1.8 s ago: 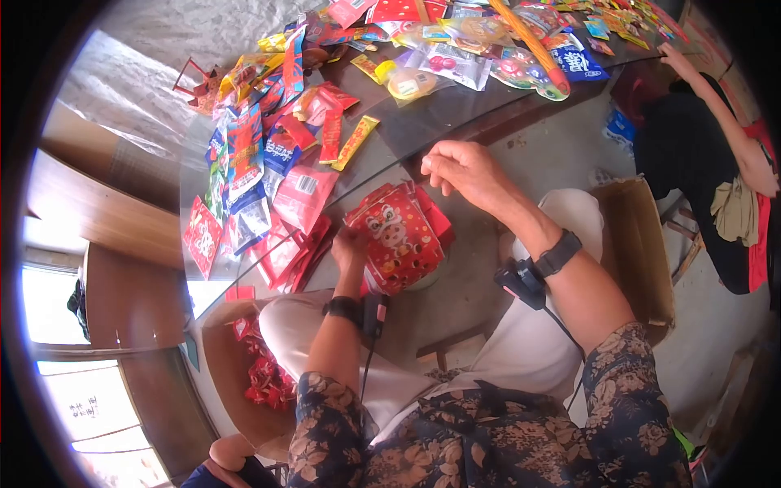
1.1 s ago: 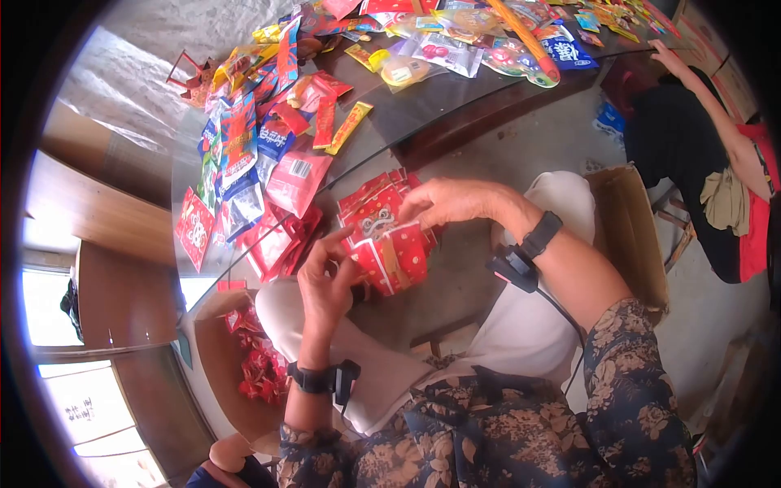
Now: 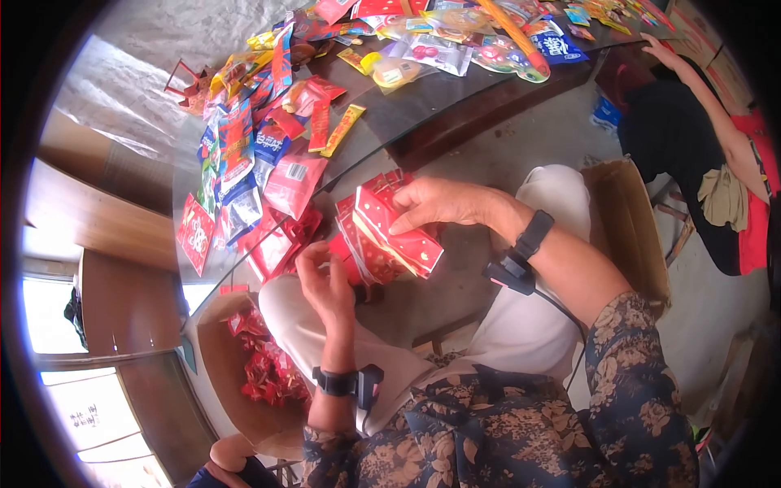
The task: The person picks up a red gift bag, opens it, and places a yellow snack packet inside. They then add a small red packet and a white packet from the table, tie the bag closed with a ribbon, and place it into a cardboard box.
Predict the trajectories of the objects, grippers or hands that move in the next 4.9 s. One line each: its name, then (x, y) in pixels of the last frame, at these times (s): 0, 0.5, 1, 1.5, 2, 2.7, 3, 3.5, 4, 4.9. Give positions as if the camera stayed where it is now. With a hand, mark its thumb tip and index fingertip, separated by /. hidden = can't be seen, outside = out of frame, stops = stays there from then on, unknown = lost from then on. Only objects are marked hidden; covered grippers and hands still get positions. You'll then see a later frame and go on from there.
red patterned gift bag: (390, 234) (416, 254) (395, 248) (372, 244) (392, 253) (397, 282) (398, 297) (399, 318) (409, 295) (346, 241)
left hand: (331, 252)/(323, 246) (399, 250)/(380, 233) (362, 253)/(355, 246) (357, 259)/(351, 259) (373, 274)/(367, 270) (368, 271)/(362, 266) (362, 288)/(353, 281) (382, 361)/(390, 346) (380, 336)/(388, 315) (332, 265)/(325, 260)
right hand: (390, 230)/(389, 230) (381, 248)/(398, 253) (391, 246)/(415, 249) (384, 296)/(387, 292) (395, 295)/(393, 288) (398, 268)/(385, 237) (420, 273)/(404, 247) (396, 285)/(377, 267) (405, 266)/(383, 248) (449, 160)/(442, 168)

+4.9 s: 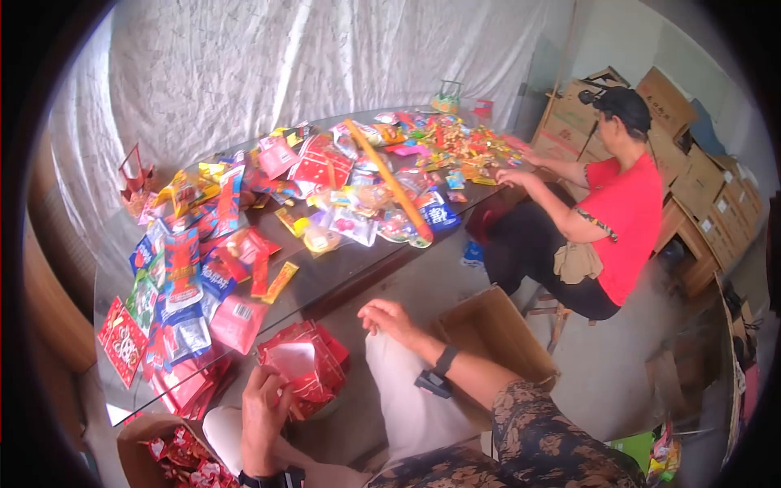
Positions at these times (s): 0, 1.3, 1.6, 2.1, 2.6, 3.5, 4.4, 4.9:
left hand: (288, 389)/(284, 384) (301, 386)/(294, 383) (305, 382)/(299, 378) (295, 388)/(287, 386) (295, 388)/(287, 385) (301, 390)/(295, 383) (300, 386)/(292, 381) (295, 387)/(288, 382)
right hand: (365, 310)/(359, 316) (372, 303)/(365, 309) (373, 303)/(367, 311) (366, 301)/(360, 306) (291, 240)/(287, 221) (256, 225)/(256, 217) (265, 228)/(259, 222) (252, 230)/(248, 222)

